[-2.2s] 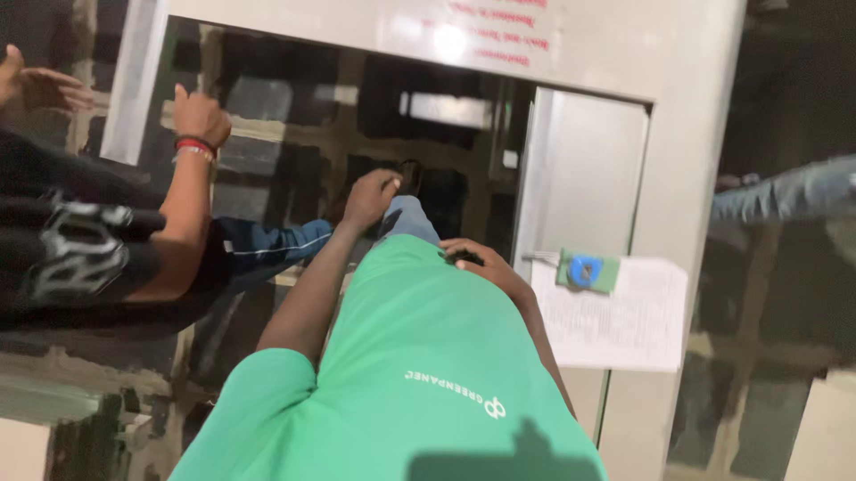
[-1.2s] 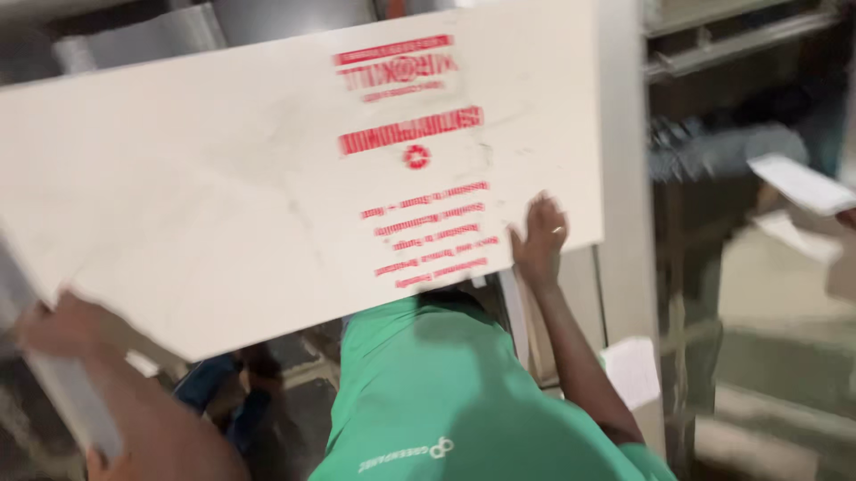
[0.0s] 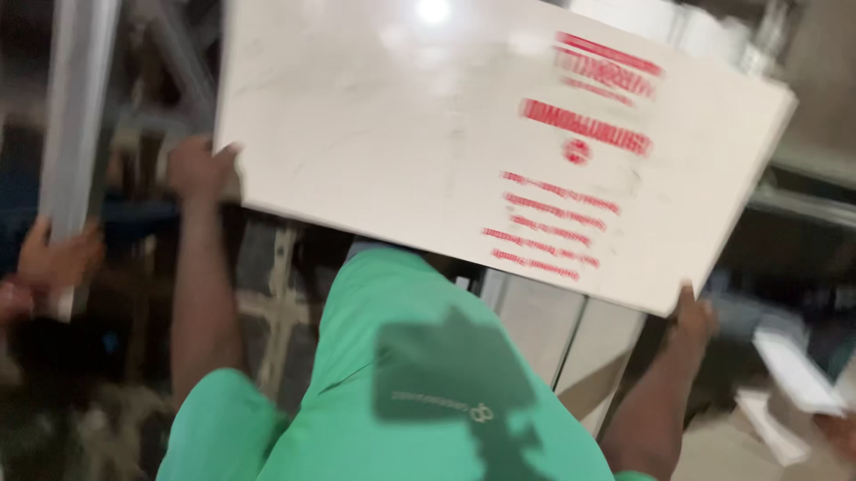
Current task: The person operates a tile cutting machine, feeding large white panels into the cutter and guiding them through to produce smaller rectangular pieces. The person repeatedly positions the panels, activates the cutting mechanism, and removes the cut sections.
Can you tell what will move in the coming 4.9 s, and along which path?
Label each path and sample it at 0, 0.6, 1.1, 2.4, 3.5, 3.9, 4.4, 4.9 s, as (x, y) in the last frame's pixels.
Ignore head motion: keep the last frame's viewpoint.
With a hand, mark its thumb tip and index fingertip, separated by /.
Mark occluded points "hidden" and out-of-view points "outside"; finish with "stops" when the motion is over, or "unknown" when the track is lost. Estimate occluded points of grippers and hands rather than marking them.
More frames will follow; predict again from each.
white laminated panel: (488, 134) (354, 126) (340, 119) (325, 113) (386, 153) (358, 156) (274, 132) (229, 170)
metal sliding saw table: (568, 347) (568, 347) (568, 347) (568, 347) (337, 284) (319, 284) (291, 280) (283, 306)
left hand: (239, 149)/(216, 152) (168, 187)/(165, 181) (179, 160)/(168, 159) (232, 138)/(224, 134) (262, 170)/(264, 156) (257, 171)/(260, 158) (243, 172)/(247, 160) (232, 153)/(230, 156)
right hand: (686, 273)/(685, 283) (550, 265)/(564, 275) (433, 245)/(446, 229) (296, 211)/(321, 205) (304, 174)/(319, 167) (299, 176)/(314, 169) (280, 174)/(291, 166) (289, 189)/(303, 183)

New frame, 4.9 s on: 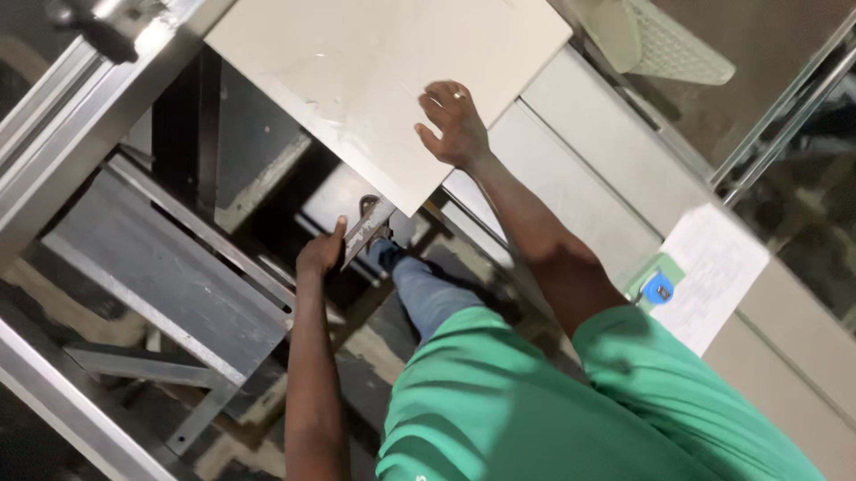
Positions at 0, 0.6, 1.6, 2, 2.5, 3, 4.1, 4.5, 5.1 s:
white laminated panel: (395, 67) (411, 52) (419, 89) stops
metal sliding saw table: (562, 167) (672, 202) (750, 310) (750, 310) (750, 310) (750, 310) (587, 205) (585, 198) (613, 198)
left hand: (344, 218)/(341, 242) (369, 236)/(350, 253) (377, 236)/(358, 252) (370, 243)/(352, 262) (371, 242)/(339, 259) (372, 247)/(344, 266) (347, 223)/(333, 245) (361, 231)/(355, 214) (371, 210)/(347, 233)
right hand: (420, 130)/(423, 103) (440, 172)/(450, 126) (426, 300)/(412, 275) (640, 480)/(592, 461) outside outside/(683, 467) (550, 242)/(579, 224) (551, 246)/(578, 228) (546, 264)/(559, 228)

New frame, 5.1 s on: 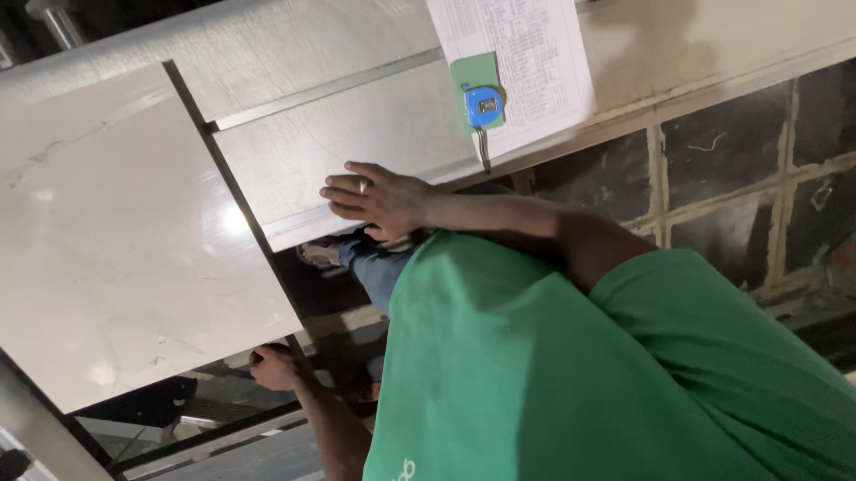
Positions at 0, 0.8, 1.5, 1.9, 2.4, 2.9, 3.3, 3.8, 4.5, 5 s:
white laminated panel: (127, 234) (127, 234) (127, 234) (127, 234) (127, 234) (218, 180) (119, 239) (87, 267) (70, 289) (59, 300)
left hand: (250, 335)/(270, 347) (264, 326)/(277, 335) (259, 329)/(273, 335) (240, 348)/(250, 345) (306, 346)/(315, 337) (283, 338)/(285, 336) (262, 336)/(268, 331) (222, 364)/(240, 360) (256, 350)/(283, 349) (246, 366)/(250, 369)
right hand: (368, 233)/(336, 200) (367, 221)/(339, 196) (370, 219)/(343, 194) (366, 218)/(338, 197) (324, 232)/(307, 205) (366, 259)/(322, 238) (249, 232)/(195, 232) (182, 228)/(125, 215) (190, 214)/(153, 195) (185, 211)/(151, 190)

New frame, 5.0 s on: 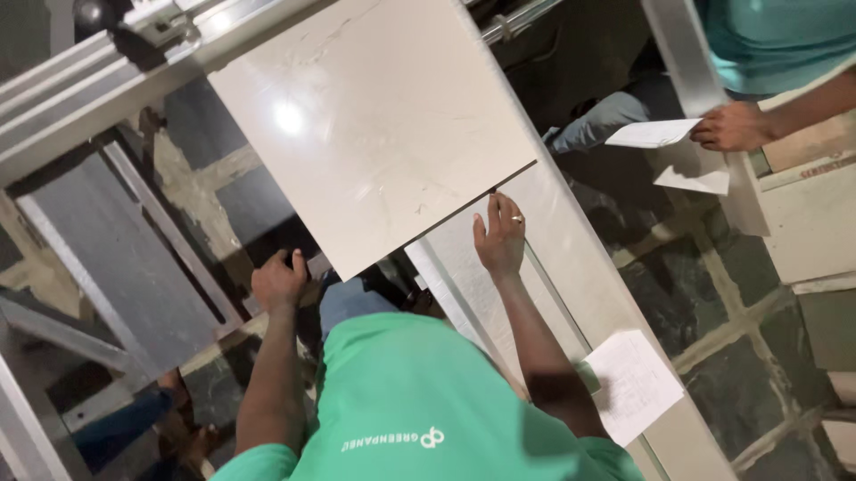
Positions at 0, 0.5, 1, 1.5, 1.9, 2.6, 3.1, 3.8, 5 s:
white laminated panel: (374, 120) (374, 120) (374, 120) (374, 120) (374, 120) (427, 84) (506, 21) (527, 38) (499, 94)
metal sliding saw table: (522, 261) (522, 261) (522, 261) (522, 261) (522, 261) (522, 261) (522, 261) (522, 261) (474, 204)
left hand: (297, 252)/(285, 252) (297, 251)/(286, 253) (296, 251)/(285, 252) (296, 250)/(285, 251) (312, 248)/(266, 199) (369, 196)/(325, 130) (440, 128)/(404, 81) (443, 113)/(421, 74) (305, 239)/(285, 222)
right hand: (477, 216)/(492, 196) (478, 214)/(494, 194) (479, 212)/(494, 194) (479, 212)/(494, 194) (479, 213)/(494, 193) (398, 223)/(407, 192) (450, 157)/(460, 126) (466, 144)/(469, 122) (465, 150)/(468, 124)

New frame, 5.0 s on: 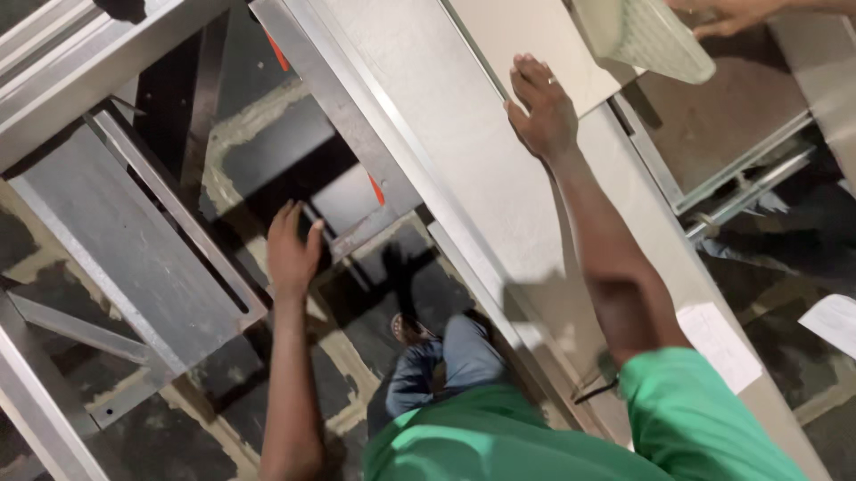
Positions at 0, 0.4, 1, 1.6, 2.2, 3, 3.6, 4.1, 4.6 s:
white laminated panel: (548, 33) (549, 57) (470, 47) (449, 123) (428, 159) (406, 146) outside outside outside
metal sliding saw table: (515, 174) (517, 167) (488, 167) (490, 184) (492, 196) (495, 160) (494, 216) (493, 203) (494, 213)
left hand: (326, 218)/(304, 200) (318, 231)/(308, 248) (295, 215)/(286, 233) (284, 220)/(276, 234) (273, 228)/(269, 239) (274, 209)/(259, 218) (304, 257)/(293, 264) (307, 257)/(295, 266) (308, 259)/(299, 270)
right hand: (509, 104)/(512, 71) (511, 103)/(515, 72) (453, 41)/(491, 1) (458, 166)/(494, 131) (465, 248)/(498, 219) (413, 294)/(389, 246) (428, 53)/(441, 4) outside outside

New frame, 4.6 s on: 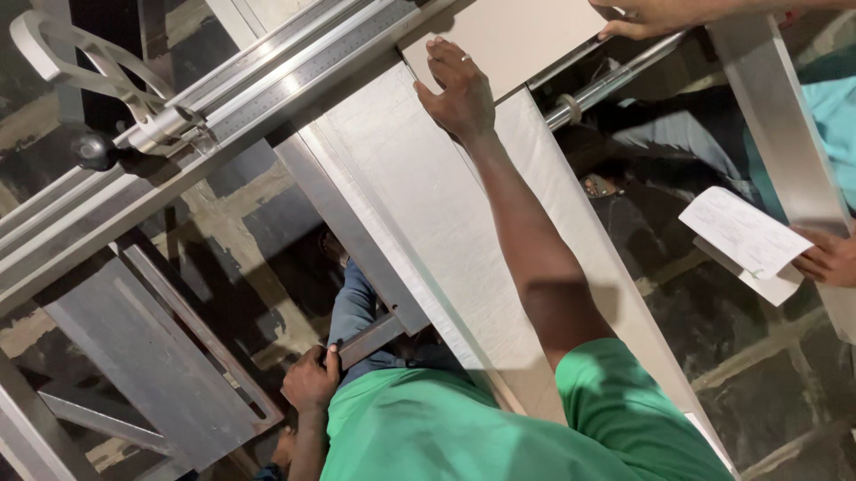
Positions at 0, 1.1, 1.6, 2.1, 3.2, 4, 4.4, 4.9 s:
white laminated panel: (508, 33) (476, 81) (458, 90) hidden hidden hidden hidden hidden
metal sliding saw table: (502, 267) (487, 271) (495, 269) (491, 269) (470, 267) (503, 263) (499, 269) (482, 274)
left hand: (332, 345)/(322, 352) (334, 343)/(321, 346) (328, 354)/(316, 358) (303, 320)/(301, 328) (288, 241)/(283, 270) (301, 260)/(291, 274) (292, 279)/(294, 284) (272, 304)/(285, 314)
right hand: (421, 83)/(430, 67) (419, 83)/(440, 83) (415, 106)/(425, 93) (434, 184)/(432, 160) (445, 420)/(451, 402) outside outside/(633, 477) (610, 449)/(610, 447)

